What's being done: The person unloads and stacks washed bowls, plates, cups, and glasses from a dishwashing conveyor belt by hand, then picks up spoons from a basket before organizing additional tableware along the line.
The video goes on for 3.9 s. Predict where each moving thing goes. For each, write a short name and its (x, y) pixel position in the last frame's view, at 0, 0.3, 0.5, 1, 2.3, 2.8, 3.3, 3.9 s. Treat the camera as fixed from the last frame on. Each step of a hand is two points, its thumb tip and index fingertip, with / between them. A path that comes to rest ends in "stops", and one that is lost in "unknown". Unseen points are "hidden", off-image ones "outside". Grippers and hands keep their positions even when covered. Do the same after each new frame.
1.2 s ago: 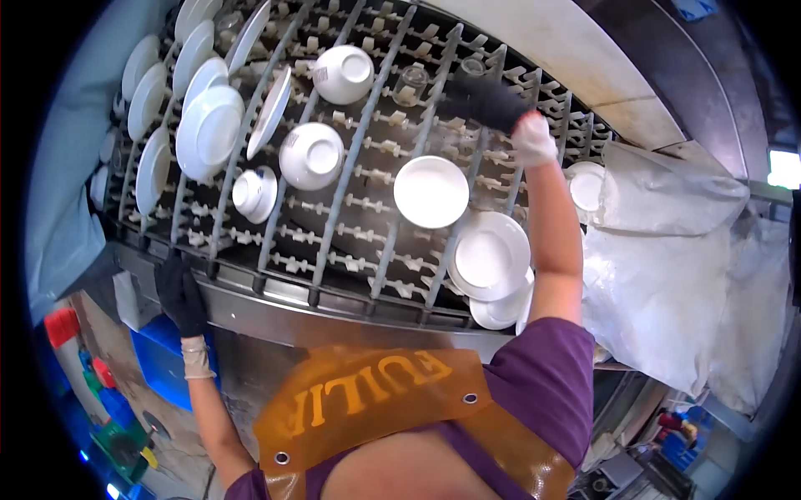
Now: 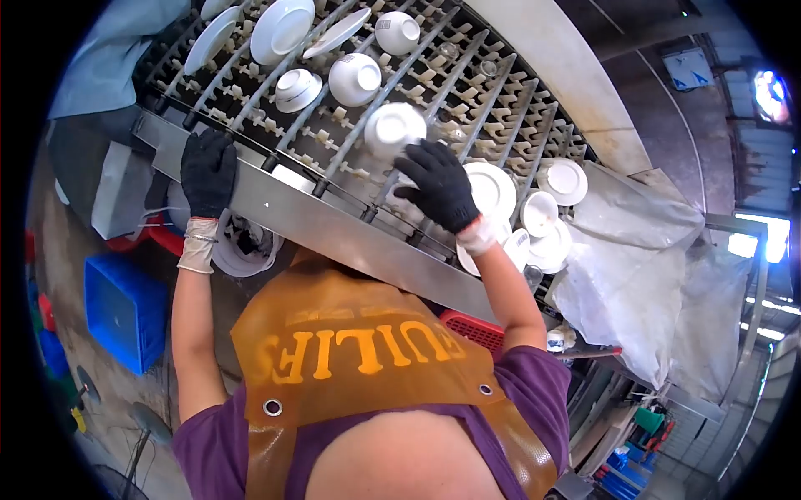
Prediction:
white footed bowl: (394, 130) (388, 145) stops
pair of white plates: (488, 194) (483, 194) (448, 188) (446, 162) stops
white printed deep plate: (514, 252) (514, 252) (514, 252) (514, 252) (493, 245) (494, 231) stops
small white bowl: (539, 212) (539, 212) (539, 212) (539, 212) (539, 212) (544, 175) (529, 140) (529, 140)
clear drinking glass: hidden hidden hidden hidden (535, 196) (535, 196) (513, 175) (506, 179)
left hand: (229, 146)/(226, 137) (236, 150)/(233, 143) (245, 156)/(240, 149) (259, 166)/(256, 157) (296, 188)/(295, 175) (311, 194)/(308, 185) (328, 203)/(326, 192) (345, 211)/(343, 200)
right hand: (404, 189)/(400, 162) (486, 195)/(512, 172) (476, 204)/(471, 185) (493, 228)/(503, 197) (518, 249)/(525, 235) (542, 182)/(550, 177) (489, 191)/(505, 164) (559, 178)/(571, 177)

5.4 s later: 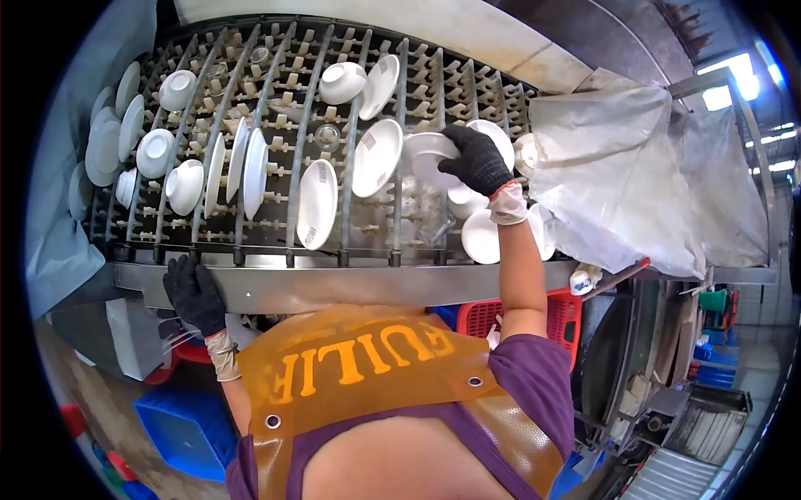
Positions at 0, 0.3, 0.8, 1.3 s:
white plate: (432, 159) (405, 159) stops
small white printed plate: (493, 144) (493, 144) (475, 115) (470, 110)
left hand: (197, 268)/(192, 257) (204, 267)/(199, 259) (217, 272)/(211, 263) (232, 269)/(226, 262)
right hand: (441, 166)/(442, 135) (429, 143)/(419, 136) (493, 106)/(501, 104) (462, 191)/(473, 165)

